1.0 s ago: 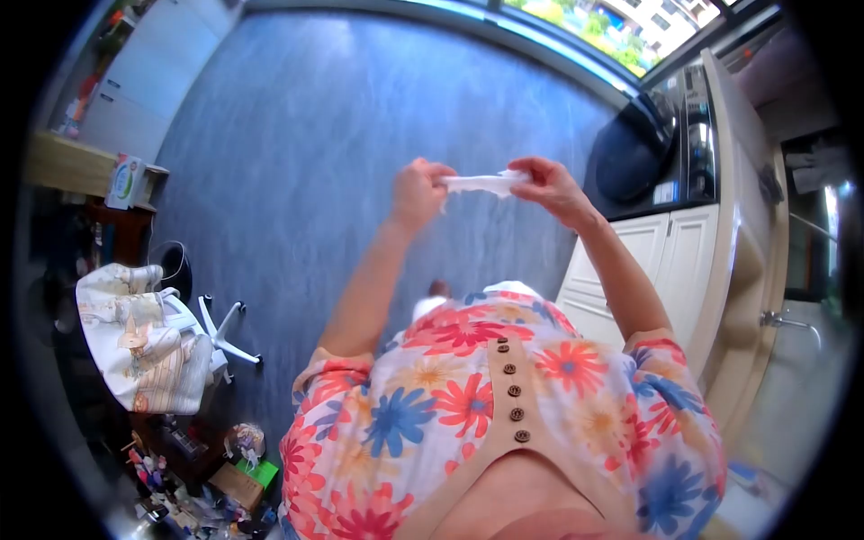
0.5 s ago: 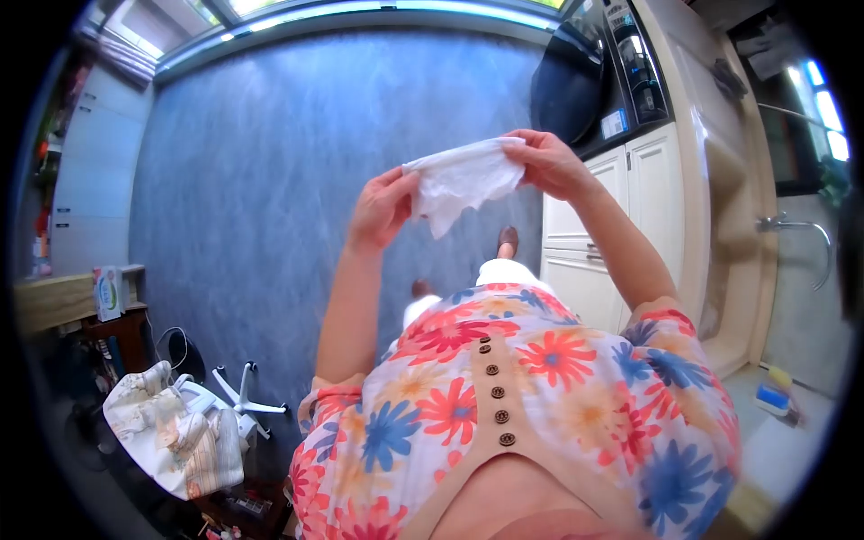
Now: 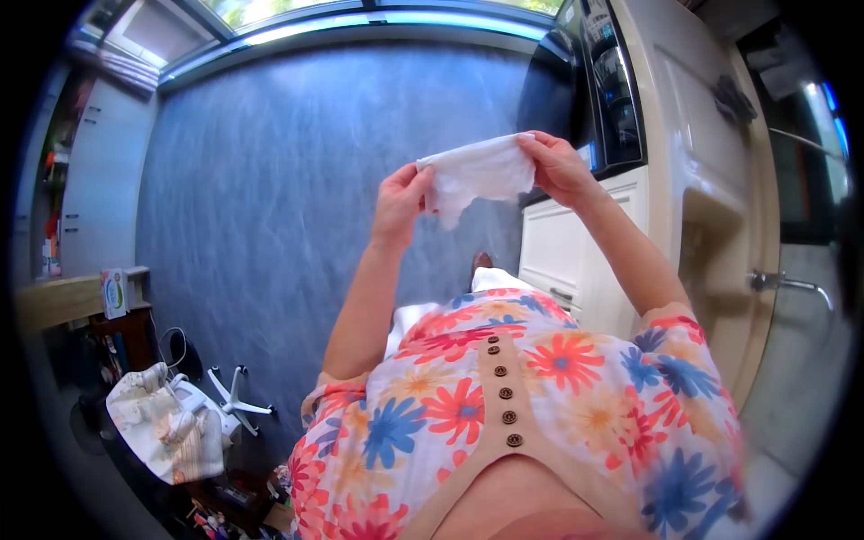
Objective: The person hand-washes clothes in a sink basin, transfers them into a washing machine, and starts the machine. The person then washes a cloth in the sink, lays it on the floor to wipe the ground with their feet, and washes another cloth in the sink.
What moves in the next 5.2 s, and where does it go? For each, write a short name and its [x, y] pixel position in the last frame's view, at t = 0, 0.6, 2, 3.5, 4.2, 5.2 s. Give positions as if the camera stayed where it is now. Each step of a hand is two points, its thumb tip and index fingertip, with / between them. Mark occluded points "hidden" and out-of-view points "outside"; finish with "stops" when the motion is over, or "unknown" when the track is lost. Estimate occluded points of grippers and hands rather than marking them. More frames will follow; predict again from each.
small white cloth: [475, 173] [462, 173] hidden hidden hidden [757, 290]
left hand: [428, 168]/[438, 168] [466, 203]/[460, 167] [675, 255]/[678, 248] [705, 287]/[703, 284] [733, 305]/[722, 311] [712, 284]/[711, 273]
right hand: [522, 135]/[512, 142] [472, 175]/[467, 169] [699, 268]/[708, 252] [707, 287]/[711, 288] [724, 293]/[730, 298] [758, 294]/[751, 293]

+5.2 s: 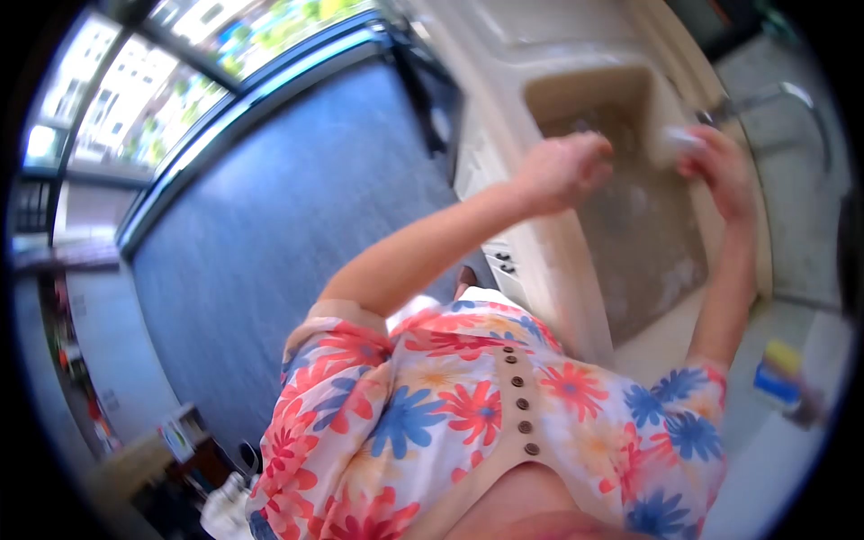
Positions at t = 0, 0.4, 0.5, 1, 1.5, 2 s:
small white cloth: [682, 139] [530, 91] [388, 179] [238, 341] [204, 366] [210, 439]
left hand: [604, 173]/[599, 159] [418, 230]/[422, 219] [360, 243]/[359, 226] [232, 344]/[240, 342] [228, 385]/[230, 382] [214, 438]/[222, 431]
right hand: [685, 144]/[675, 148] [543, 102]/[538, 102] [400, 166]/[397, 162] [242, 340]/[241, 336] [188, 356]/[192, 358] [205, 448]/[209, 448]

